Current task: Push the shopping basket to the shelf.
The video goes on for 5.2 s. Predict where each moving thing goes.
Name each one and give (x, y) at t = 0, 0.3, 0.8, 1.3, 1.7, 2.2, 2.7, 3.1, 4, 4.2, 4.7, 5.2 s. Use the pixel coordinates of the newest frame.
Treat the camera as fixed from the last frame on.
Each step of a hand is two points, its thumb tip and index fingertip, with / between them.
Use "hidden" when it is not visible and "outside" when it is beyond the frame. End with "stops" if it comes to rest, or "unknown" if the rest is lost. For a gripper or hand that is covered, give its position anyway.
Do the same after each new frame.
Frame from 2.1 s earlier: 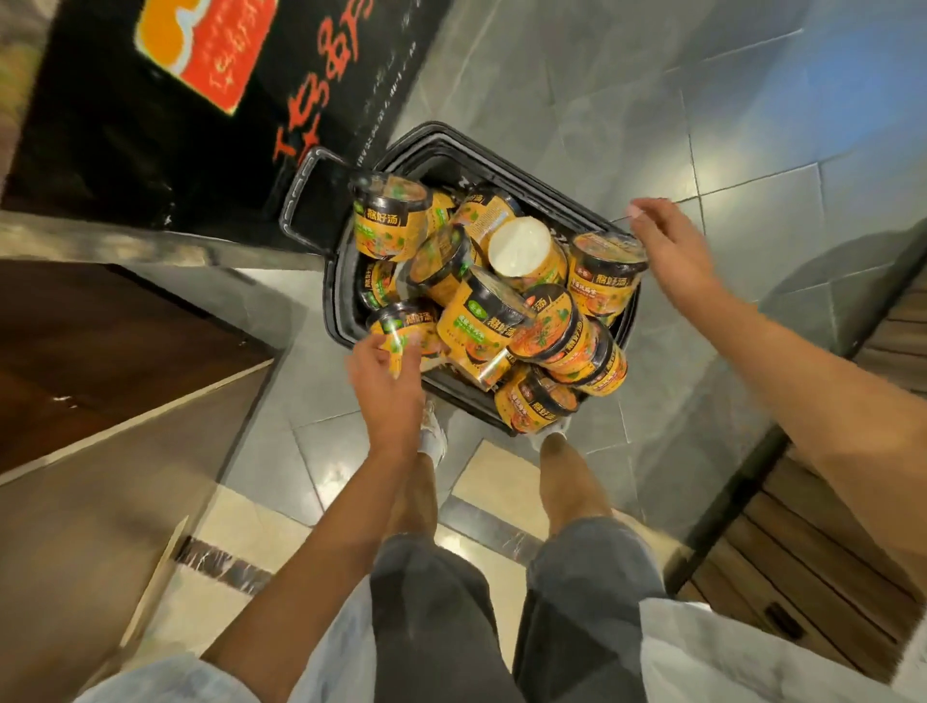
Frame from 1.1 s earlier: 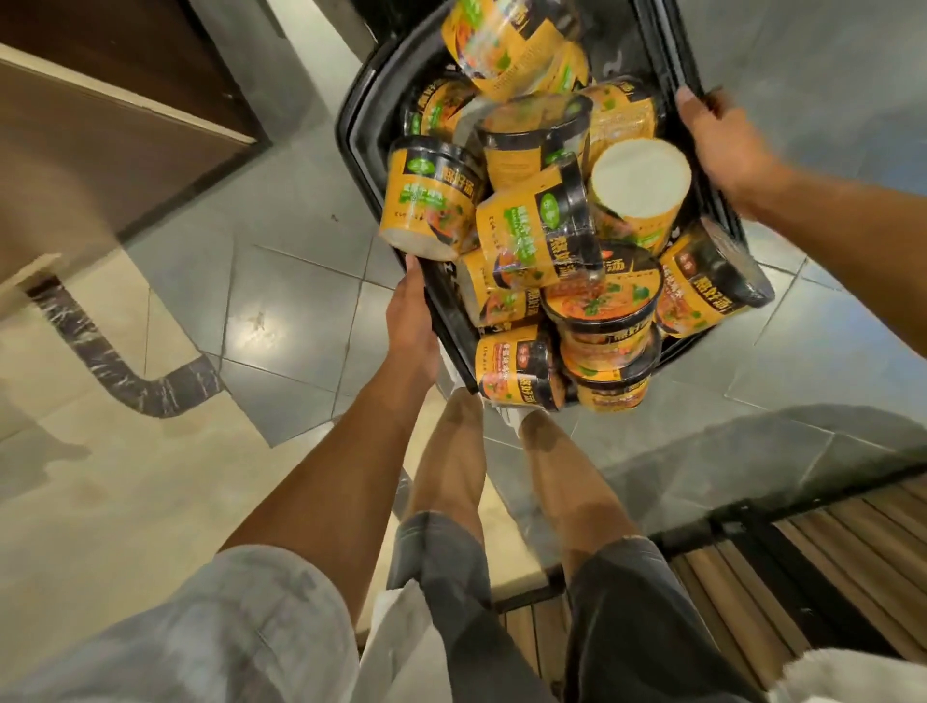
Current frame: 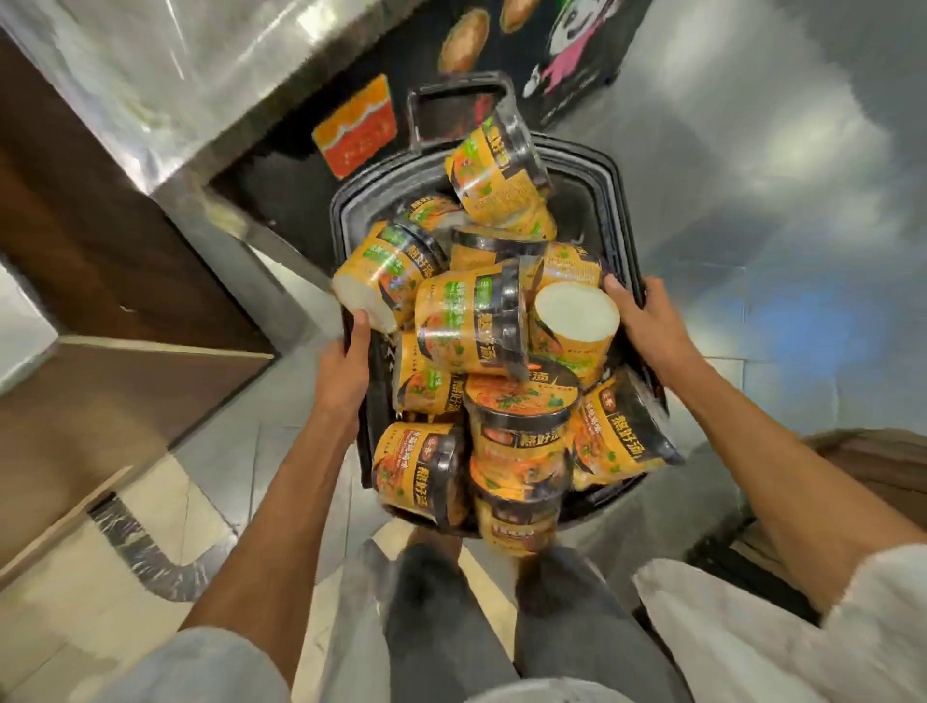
black shopping basket: (495, 330) (615, 282) outside outside outside outside outside outside outside outside outside outside
yellow noodle cup with green label: (471, 319) (560, 172) outside outside outside outside outside outside outside outside outside outside
yellow noodle cup with red label: (623, 429) (783, 431) outside outside outside outside outside outside outside outside outside outside
yellow noodle cup with green label: (388, 272) (416, 81) outside outside outside outside outside outside outside outside outside outside
yellow noodle cup with red label: (520, 413) (588, 382) (914, 257) outside outside outside outside outside outside outside outside outside
yellow noodle cup with green label: (495, 249) (647, 59) hidden hidden hidden hidden hidden hidden hidden hidden hidden hidden
yellow noodle cup with green label: (574, 329) (708, 249) outside outside outside outside outside outside outside outside outside outside
left hand: (365, 312)/(381, 335) (371, 161)/(371, 260) outside outside outside outside outside outside outside outside outside outside
right hand: (608, 273)/(621, 282) (853, 149)/(833, 198) unknown

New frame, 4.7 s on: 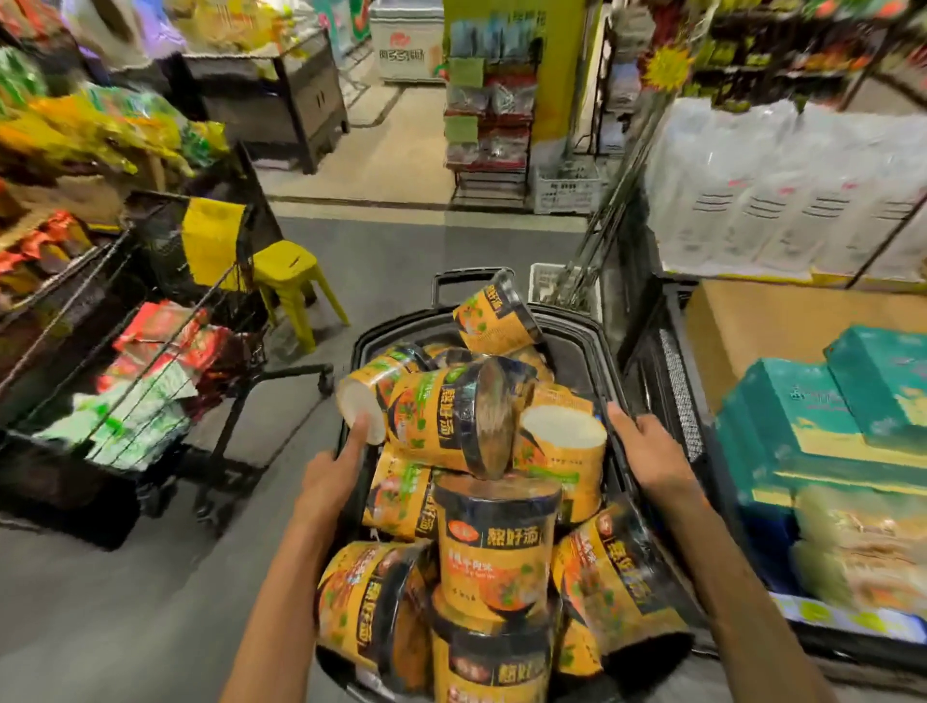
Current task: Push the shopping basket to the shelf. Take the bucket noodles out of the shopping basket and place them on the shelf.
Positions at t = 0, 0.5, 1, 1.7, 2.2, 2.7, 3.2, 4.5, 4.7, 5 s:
black shopping basket: (490, 496) (539, 326) (524, 266) (499, 283) (495, 308) (495, 311) (495, 307) (505, 301) stops
yellow noodle cup with green label: (450, 417) (515, 269) (502, 230) (484, 275) (484, 306) (489, 316) (488, 309) (503, 260) (520, 233) (551, 190)
yellow noodle cup with red label: (626, 575) (623, 365) (587, 281) (545, 296) (537, 322) (537, 328) (537, 320) (556, 290) (567, 260) (592, 221)
yellow noodle cup with green label: (380, 388) (473, 246) (469, 216) (462, 265) (463, 298) stops
yellow noodle cup with red label: (495, 544) (541, 335) (525, 269) (509, 295) (506, 322) (510, 329) (510, 322) (516, 279) hidden hidden
yellow noodle cup with green label: hidden hidden (523, 221) (494, 268) (489, 298) (494, 305) (492, 298) (498, 274) stops
yellow noodle cup with green label: (559, 457) (584, 306) (556, 253) (522, 282) (516, 310) (520, 316) (518, 309) (519, 296) stops
left hand: (363, 410)/(350, 453) (460, 261)/(452, 308) (456, 234)/(456, 265) (458, 275)/(458, 295) (460, 307)/(464, 325) (464, 315)/(462, 335) (465, 312)/(463, 332) (509, 269)/(490, 269) (526, 239)/(505, 245) (556, 199)/(549, 195)
right hand: (607, 400)/(616, 432) (623, 260)/(630, 302) (578, 219)/(587, 249) (532, 257)/(544, 276) (522, 288)/(533, 303) (524, 293)/(533, 309) (533, 288)/(532, 302) (554, 284)/(559, 292) (568, 254)/(571, 260) (597, 209)/(597, 226)

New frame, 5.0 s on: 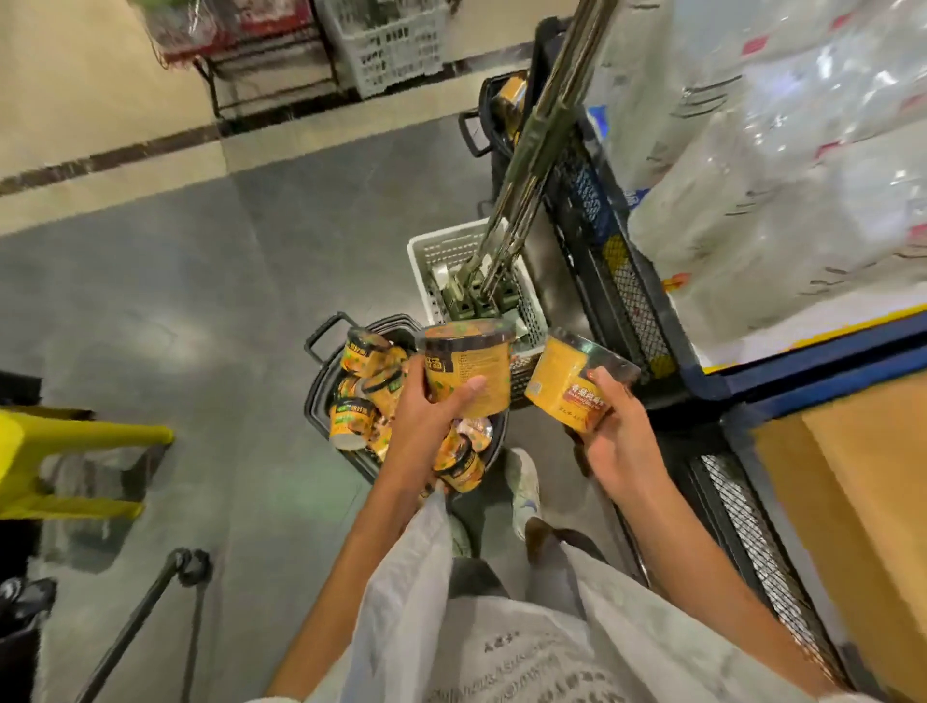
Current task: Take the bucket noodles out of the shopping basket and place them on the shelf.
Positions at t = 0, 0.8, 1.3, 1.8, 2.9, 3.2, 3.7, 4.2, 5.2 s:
yellow noodle cup with green label: (466, 367) outside outside outside outside stops
yellow noodle cup with red label: (579, 381) outside outside outside outside outside outside outside outside
left hand: (485, 380)/(454, 344) outside/(906, 395) outside outside outside outside outside outside outside
right hand: (595, 373)/(582, 364) outside outside outside outside outside outside outside outside

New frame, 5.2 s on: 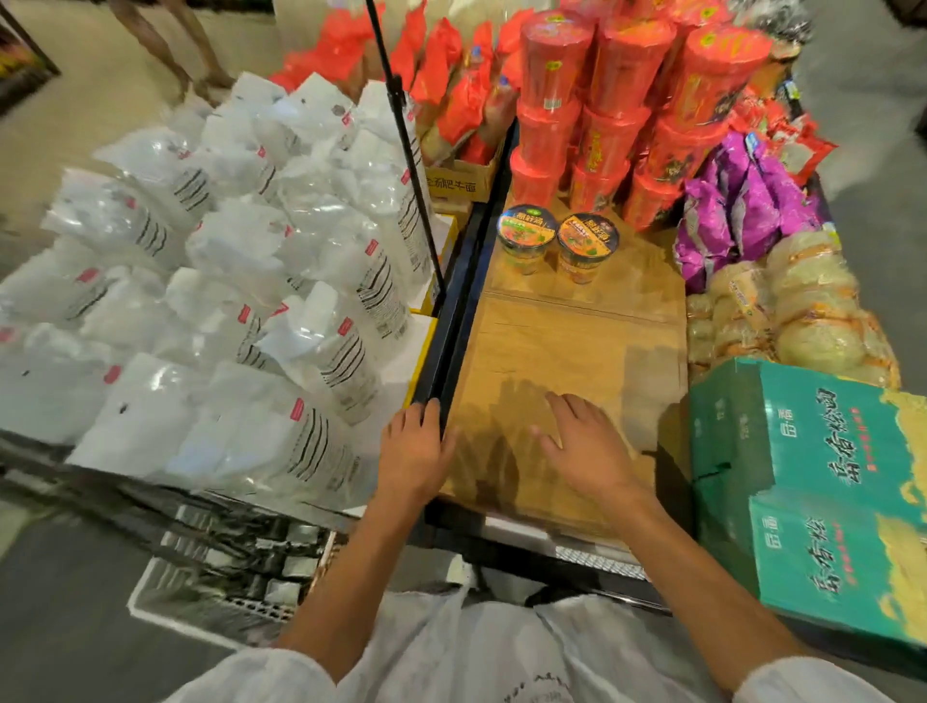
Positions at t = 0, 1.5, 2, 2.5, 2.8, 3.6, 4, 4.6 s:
yellow noodle cup with green label: hidden outside outside outside outside outside outside (377, 664)
yellow noodle cup with red label: hidden outside outside outside outside outside outside (499, 622)
left hand: (455, 428)/(431, 403) outside outside outside outside outside outside outside/(365, 643)
right hand: (535, 424)/(550, 389) outside outside outside outside outside outside outside/(498, 594)

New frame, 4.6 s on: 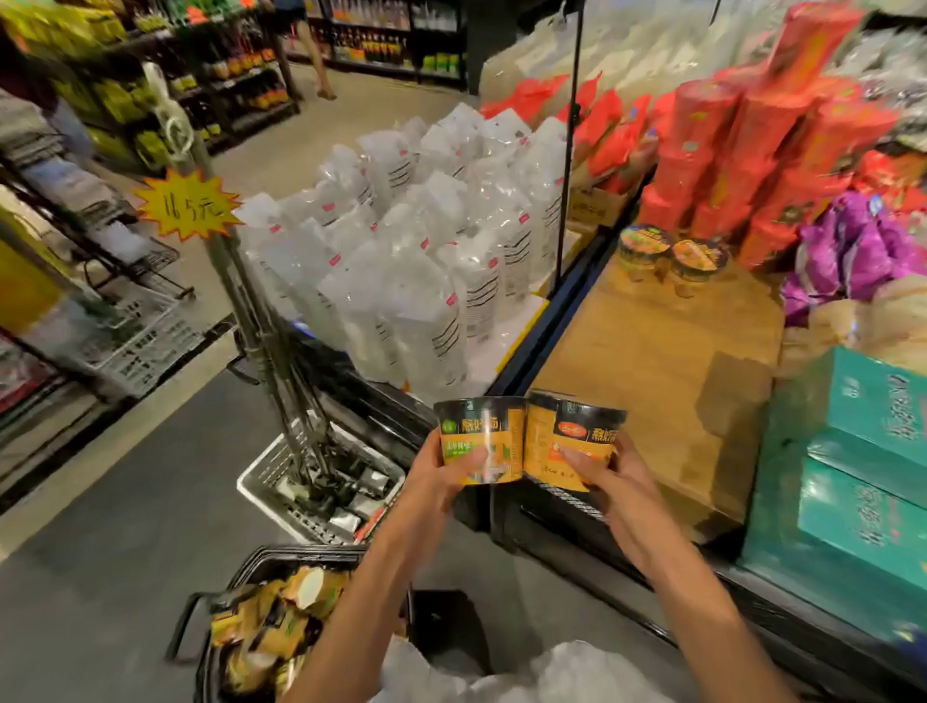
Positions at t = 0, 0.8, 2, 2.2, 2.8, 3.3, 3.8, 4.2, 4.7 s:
yellow noodle cup with green label: (481, 439) (598, 328) (619, 282) stops
yellow noodle cup with red label: (572, 441) (699, 376) (721, 334) (725, 318) (751, 287) stops
left hand: (489, 454)/(473, 430) (617, 351)/(589, 317) (619, 316)/(600, 285) (609, 330)/(577, 308) (608, 326)/(570, 312) (606, 328)/(570, 312) (608, 329)/(574, 308) (576, 343)/(560, 327) (483, 438)/(457, 418)
right hand: (564, 460)/(576, 422) (689, 366)/(709, 363) (710, 317)/(729, 332) (708, 307)/(733, 315) (718, 289)/(768, 294) (718, 291)/(767, 295) (704, 335)/(738, 337) (660, 366)/(678, 359) (566, 419)/(575, 399)

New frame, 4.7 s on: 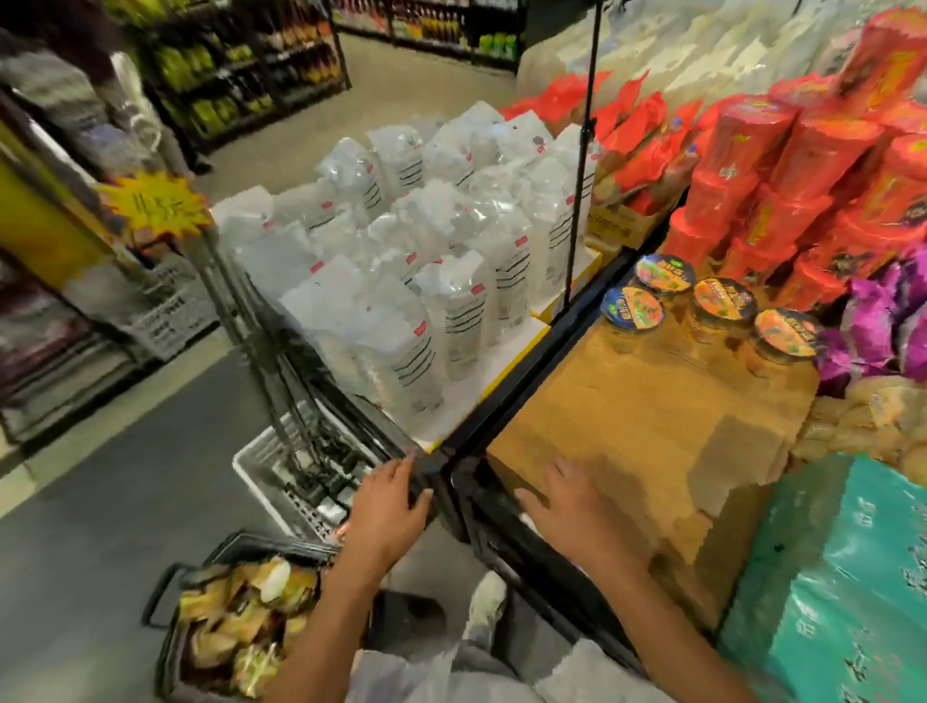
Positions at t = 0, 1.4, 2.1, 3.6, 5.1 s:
yellow noodle cup with green label: hidden (179, 622) (234, 614) (143, 534) (612, 403)
yellow noodle cup with green label: (282, 584) (282, 584) (275, 586) (230, 517) (699, 485)
left hand: (429, 488)/(409, 459) (208, 654)/(202, 660) (249, 602)/(230, 633) (105, 555)/(145, 527) (631, 424)/(610, 389)
right hand: (520, 482)/(541, 456) (231, 621)/(249, 582) (272, 609)/(267, 578) (195, 540)/(252, 496) (691, 471)/(718, 480)

